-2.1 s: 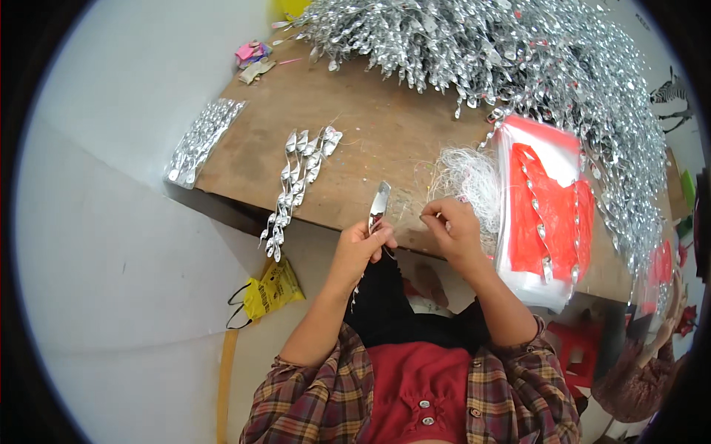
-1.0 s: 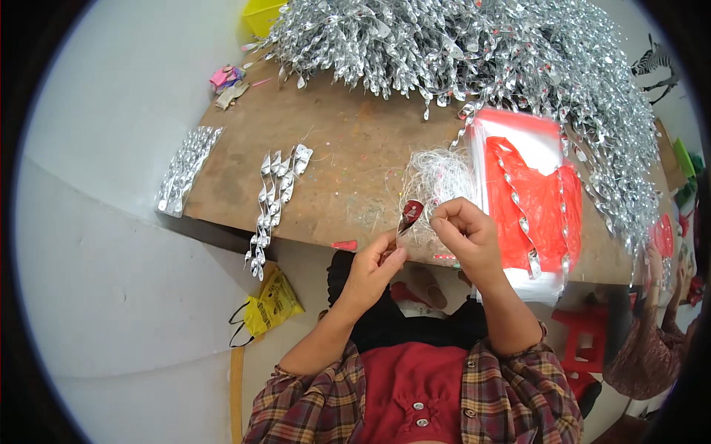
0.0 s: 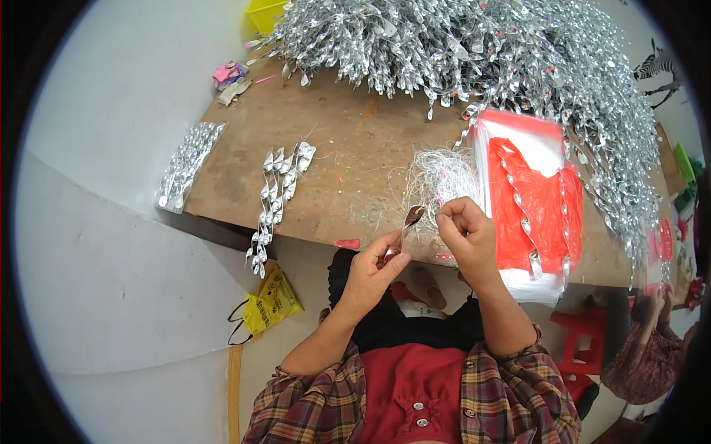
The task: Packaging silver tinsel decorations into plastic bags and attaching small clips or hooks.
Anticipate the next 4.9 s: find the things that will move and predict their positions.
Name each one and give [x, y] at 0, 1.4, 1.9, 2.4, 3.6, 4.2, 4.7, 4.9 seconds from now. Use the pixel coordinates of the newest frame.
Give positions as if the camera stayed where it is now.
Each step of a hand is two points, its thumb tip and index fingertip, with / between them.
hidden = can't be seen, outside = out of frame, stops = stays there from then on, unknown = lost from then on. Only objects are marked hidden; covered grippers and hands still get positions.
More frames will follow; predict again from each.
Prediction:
silver spiral ornament: [401, 236] [398, 243] [400, 247] [395, 239] [396, 242] [399, 245] [395, 257] [393, 259]
thin white string: [431, 214] [418, 229] [423, 221] [429, 221] [415, 227] [423, 222] [412, 237] [410, 237]
left hand: [406, 259]/[402, 236] [409, 258]/[403, 236] [407, 262]/[404, 236] [402, 259]/[398, 236] [405, 259]/[405, 235] [407, 262]/[403, 238] [391, 247]/[399, 229] [395, 243]/[402, 231]
right hand: [441, 220]/[444, 220] [431, 233]/[433, 231] [432, 223]/[434, 222] [438, 226]/[440, 224] [426, 233]/[427, 229] [432, 226]/[432, 223] [423, 237]/[420, 232] [421, 239]/[418, 234]

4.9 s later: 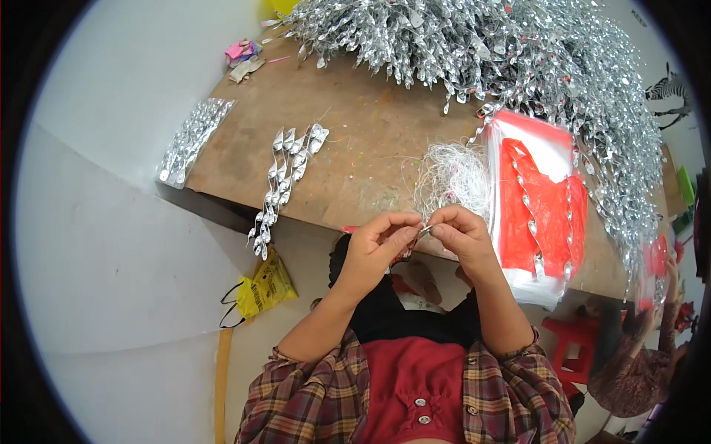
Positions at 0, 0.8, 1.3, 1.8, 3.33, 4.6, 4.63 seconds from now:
silver spiral ornament: [405, 249] [426, 228] [354, 241] [346, 253] [359, 265] [353, 266] [353, 266]
thin white string: [424, 228] [435, 217] [438, 211] [433, 214] [419, 239] stops
left hand: [409, 232]/[417, 220] [429, 225]/[429, 213] [396, 230]/[394, 224] [389, 239]/[390, 227] [414, 245]/[414, 244] stops
right hand: [435, 230]/[431, 225] [443, 213]/[437, 216] [462, 200]/[455, 204] [463, 198]/[455, 201] [431, 241]/[430, 233] stops

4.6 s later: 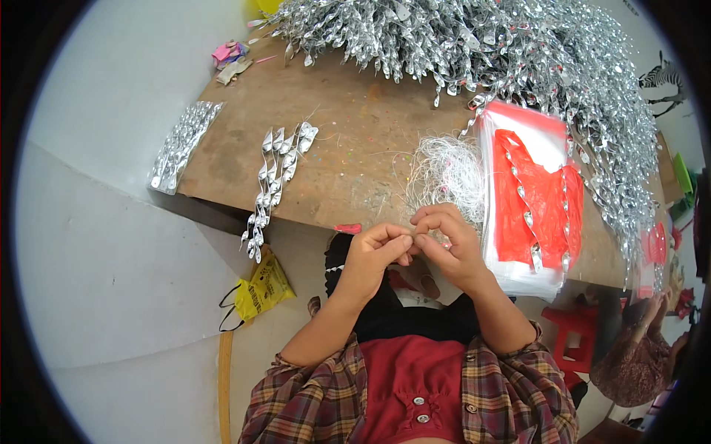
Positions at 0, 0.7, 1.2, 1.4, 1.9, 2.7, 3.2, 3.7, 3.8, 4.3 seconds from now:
silver spiral ornament: [347, 265] [345, 266] [345, 266] [347, 266] [343, 268] [319, 187] [267, 173] [273, 175] [274, 170] [269, 183]
silver spiral ornament: [479, 111] [479, 111] [479, 111] [479, 111] [479, 111] [479, 111] [479, 111] [483, 110] [479, 108] [400, 214]
left hand: [404, 239]/[407, 236] [405, 237]/[408, 235] [406, 241]/[409, 237] [411, 244]/[413, 238] [407, 237]/[409, 232] [317, 198]/[315, 189] [269, 175]/[263, 168] [269, 179]/[268, 170] [272, 175]/[271, 168] [361, 166]/[376, 168]
right hand: [421, 241]/[422, 234] [422, 241]/[423, 235] [436, 230]/[437, 227] [432, 233]/[433, 226] [420, 236]/[417, 224] [482, 186]/[480, 172] [473, 160]/[471, 151] [484, 128]/[477, 123] [488, 123]/[482, 118] [414, 270]/[408, 268]

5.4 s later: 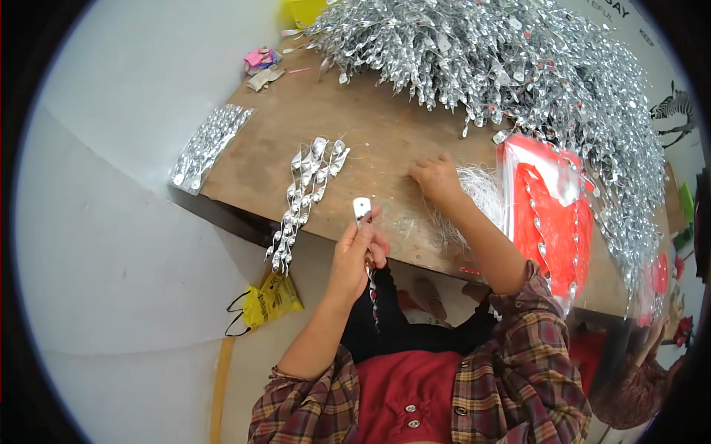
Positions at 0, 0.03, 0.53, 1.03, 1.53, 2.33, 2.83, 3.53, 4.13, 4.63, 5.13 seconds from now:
silver spiral ornament: [368, 261] [364, 257] [360, 257] [436, 224] [439, 224] [449, 240] [442, 246] [442, 224] [424, 234] [377, 274] [376, 268]
thin white string: hidden hidden [411, 176] [444, 206] [435, 217] [434, 241] [427, 226] [447, 216] [442, 217] [426, 240] [430, 235]
left hand: [367, 226]/[378, 214] [360, 222]/[372, 209] [366, 229]/[377, 216] [420, 232]/[433, 229] [422, 234]/[429, 218] [425, 237]/[428, 233] [430, 229]/[426, 221] [426, 234]/[428, 227] [412, 244]/[414, 237] [419, 249]/[420, 249] [417, 246]/[419, 246]
right hand: [416, 176]/[413, 171] [415, 177]/[410, 171] [417, 173]/[413, 167] [458, 218]/[457, 200] [447, 234]/[445, 211] [441, 244]/[438, 239] [436, 232]/[428, 231] [470, 203]/[464, 205] [473, 197]/[468, 198] [440, 231]/[435, 231] [447, 226]/[442, 218]

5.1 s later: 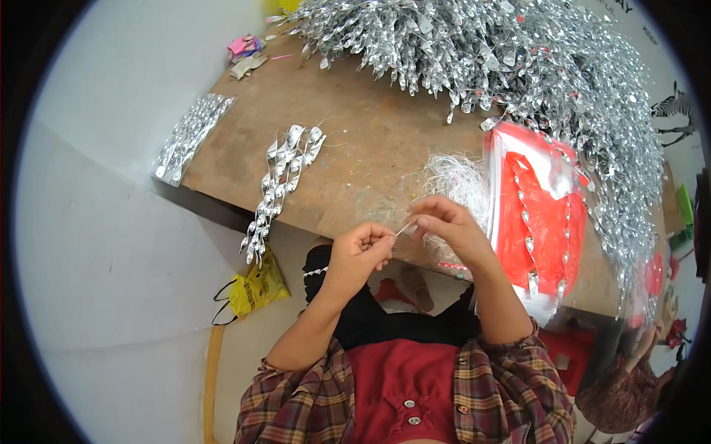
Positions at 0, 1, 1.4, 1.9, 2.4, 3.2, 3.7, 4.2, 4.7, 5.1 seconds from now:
silver spiral ornament: [331, 268] [335, 264] [336, 263] [332, 272] [332, 273] [323, 273] [305, 233] [279, 178] [281, 192] [298, 187]
left hand: [391, 240]/[393, 239] [392, 232]/[397, 227] [393, 237]/[392, 231] [394, 235]/[398, 232] [396, 235]/[401, 233] [387, 248]/[399, 238] [351, 183]/[353, 170] [310, 139]/[307, 123] [292, 238]/[280, 212] [302, 220]/[300, 202]
right hand: [423, 219]/[419, 211] [409, 234]/[408, 230] [406, 235]/[407, 225] [412, 234]/[411, 224] [411, 235]/[413, 231] [419, 218]/[419, 212] [462, 185]/[455, 180] [457, 182]/[454, 174] [500, 134]/[492, 120] [494, 137]/[490, 127]

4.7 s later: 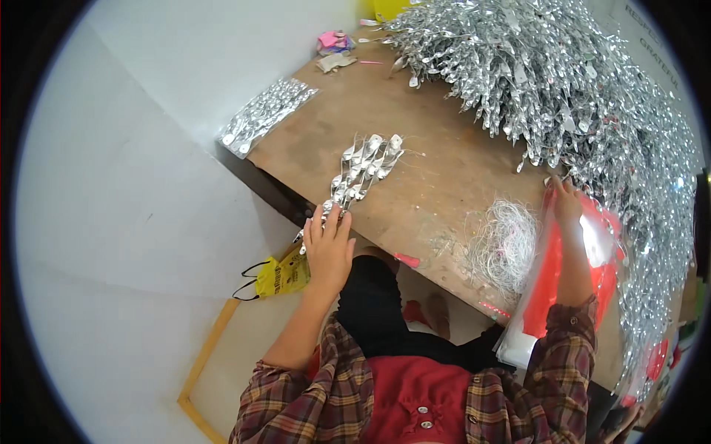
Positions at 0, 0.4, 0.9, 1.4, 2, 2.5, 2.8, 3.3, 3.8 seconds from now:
silver spiral ornament: [353, 194] [372, 194] [380, 190] [380, 200] stops
silver spiral ornament: [561, 178] [565, 181] [565, 181] [562, 194] [563, 211] [564, 216] stops
left hand: [351, 240]/[349, 213] [366, 226]/[370, 209] [374, 228]/[382, 212] [379, 283]/[379, 275] [338, 257]/[346, 254] [332, 252]/[341, 251] [332, 253]/[342, 252] [337, 257]/[339, 253] [342, 260]/[346, 256]
right hand: [560, 193]/[556, 177] [554, 194]/[553, 183] [560, 192]/[556, 185] [560, 205]/[557, 200] [551, 230]/[546, 220] [557, 247]/[555, 236] [555, 246]/[553, 233] [555, 246]/[554, 233] [561, 258]/[560, 244]

